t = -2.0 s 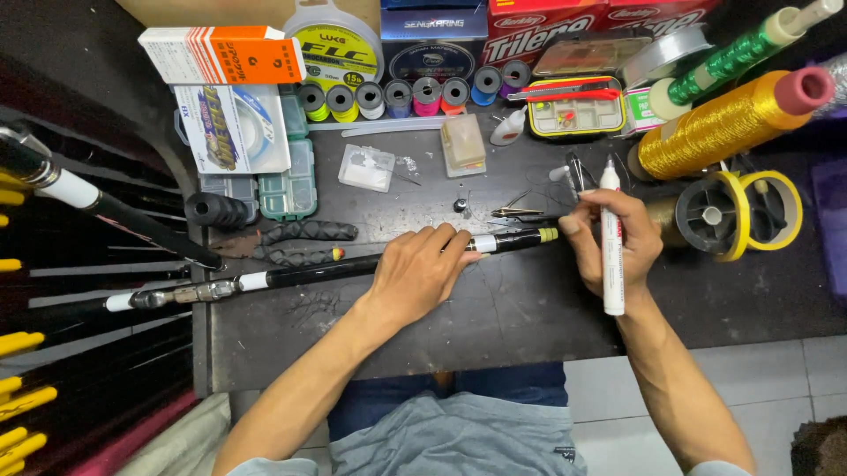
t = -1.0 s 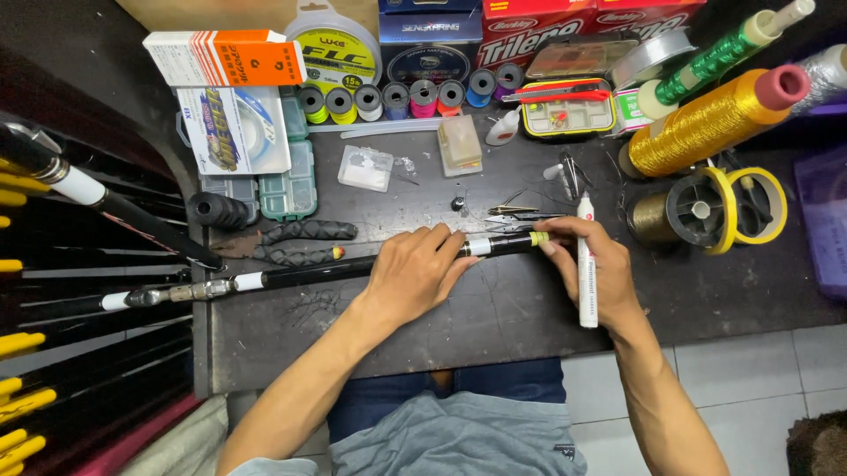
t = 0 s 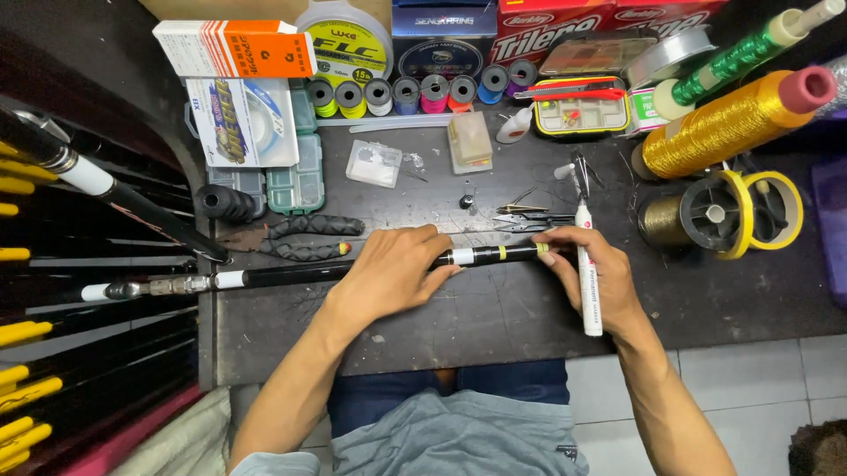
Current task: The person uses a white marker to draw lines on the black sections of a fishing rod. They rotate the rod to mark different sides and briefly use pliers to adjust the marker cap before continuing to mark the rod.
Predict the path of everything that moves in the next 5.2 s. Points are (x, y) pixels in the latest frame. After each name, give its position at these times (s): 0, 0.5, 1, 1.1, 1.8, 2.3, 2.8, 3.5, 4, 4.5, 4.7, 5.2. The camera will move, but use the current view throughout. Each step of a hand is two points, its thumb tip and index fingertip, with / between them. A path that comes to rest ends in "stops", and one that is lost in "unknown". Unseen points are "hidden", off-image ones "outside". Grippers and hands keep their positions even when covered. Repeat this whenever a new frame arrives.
black telescopic fishing rod: (331, 271) (324, 270) (323, 268) (320, 268) (315, 266) stops
white Snowman marker: (588, 267) (608, 263) (545, 263) (553, 260) (600, 250) (579, 227) (575, 240) (572, 244) (579, 238) (599, 218) (599, 218) (593, 222)
left hand: (450, 272)/(446, 252) (440, 269)/(438, 248) (439, 269)/(441, 248) (435, 267)/(437, 248) (432, 264)/(424, 253) (431, 256)/(420, 251) (429, 256)/(420, 247) (429, 253)/(422, 248) (430, 255)/(423, 248) (428, 255)/(425, 247) (426, 255)/(426, 246) (429, 262)/(430, 241)
right hand: (543, 252)/(545, 231) (561, 249)/(565, 227) (509, 251)/(507, 240) (517, 248)/(516, 237) (592, 230)/(527, 213) (508, 226)/(504, 218) (508, 230)/(507, 235) (511, 229)/(508, 237) (515, 229)/(508, 231) (553, 218)/(533, 220) (554, 214)/(534, 218) (550, 221)/(538, 198)

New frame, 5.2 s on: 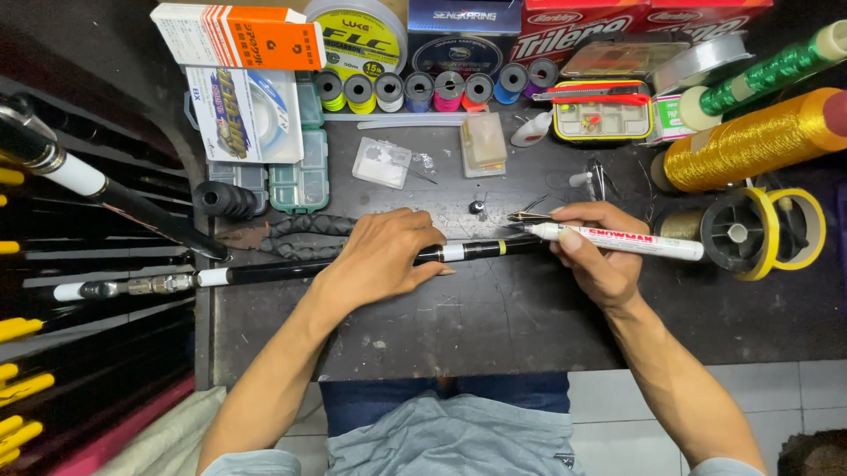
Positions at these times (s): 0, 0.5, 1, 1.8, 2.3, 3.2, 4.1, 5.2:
white Snowman marker: (613, 239) (603, 243) (656, 256) (714, 247) (691, 242) (672, 229) (501, 335) (461, 326)
left hand: (437, 270)/(438, 248) (442, 279)/(444, 243) (562, 269)/(561, 199) (585, 217)/(609, 198) (599, 243)/(629, 220) (574, 341)/(596, 297) (476, 305)/(496, 301) (483, 329)/(468, 318)
right hand: (567, 236)/(555, 210) (566, 242)/(550, 220) (600, 244)/(572, 219) (612, 218)/(593, 193) (615, 215)/(587, 194) (651, 191)/(598, 192) (479, 337)/(510, 282) (531, 205)/(538, 219)

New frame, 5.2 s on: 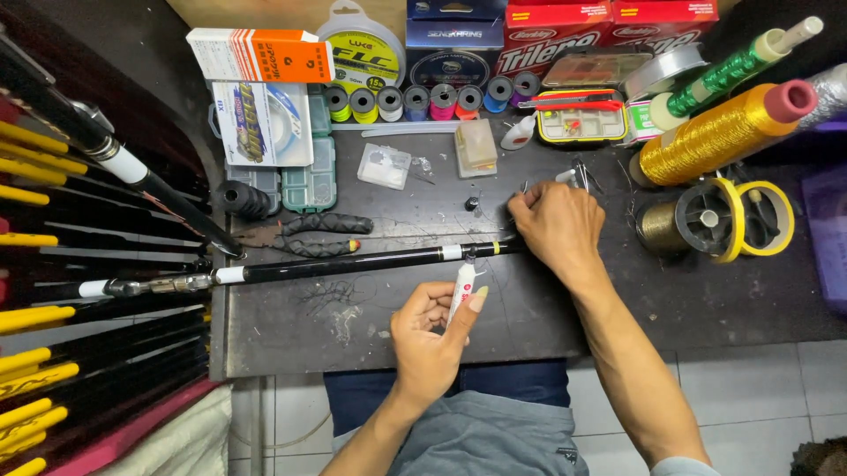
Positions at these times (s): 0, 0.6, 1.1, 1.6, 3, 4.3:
white Snowman marker: (459, 300) (460, 289) (486, 293) (488, 294) (516, 303) (497, 296)
metal nail clipper: (524, 194) (565, 231) (564, 277) (563, 274) (573, 294) (637, 295)
left hand: (480, 300)/(466, 295) (480, 288)/(468, 279) (512, 294)/(494, 277) (513, 295)/(494, 277) (537, 305)/(524, 290) (508, 302)/(510, 305)
right hand: (521, 198)/(528, 212) (570, 220)/(572, 236) (577, 290)/(565, 290) (572, 294)/(590, 251) (572, 311)/(596, 297) (651, 306)/(657, 290)

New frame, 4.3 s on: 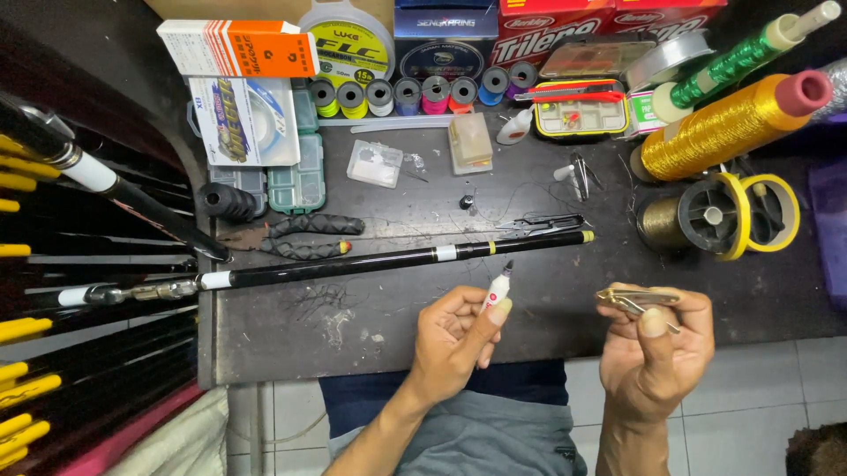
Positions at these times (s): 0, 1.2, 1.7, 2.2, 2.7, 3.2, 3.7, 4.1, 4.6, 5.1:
white Snowman marker: (491, 304) (437, 326) (469, 325) (573, 283) (584, 237) (577, 229) (578, 205) (580, 220) (584, 227) (573, 239)
metal nail clipper: (637, 300) (518, 183) stops
left hand: (502, 311)/(504, 313) (429, 278)/(462, 317) (444, 282)/(471, 313) (431, 289)/(446, 245) (440, 272)/(433, 243) (439, 258)/(432, 241) (432, 253)/(433, 234) (434, 251)/(436, 237) stops
right hand: (652, 314)/(658, 296) (501, 283)/(508, 253) (484, 335)/(476, 322) (558, 298)/(552, 278) (530, 222)/(519, 196) (514, 221)/(514, 194) (518, 217)/(509, 206) (513, 224)/(509, 212) (516, 226)/(513, 223) (511, 227)/(506, 213)

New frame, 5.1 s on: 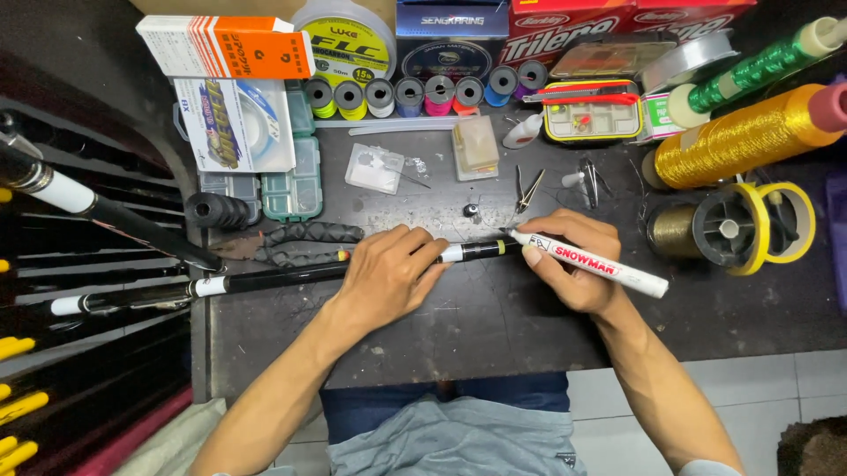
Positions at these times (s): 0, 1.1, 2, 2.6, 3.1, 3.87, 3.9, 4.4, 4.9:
right hand: (523, 247)/(517, 231) (517, 246)/(517, 248) (517, 245)/(517, 252) (520, 246)/(520, 253) (522, 246)/(524, 255) (521, 243)/(520, 248) (520, 243)/(520, 248) (520, 244)/(519, 251) (517, 248)/(518, 255)

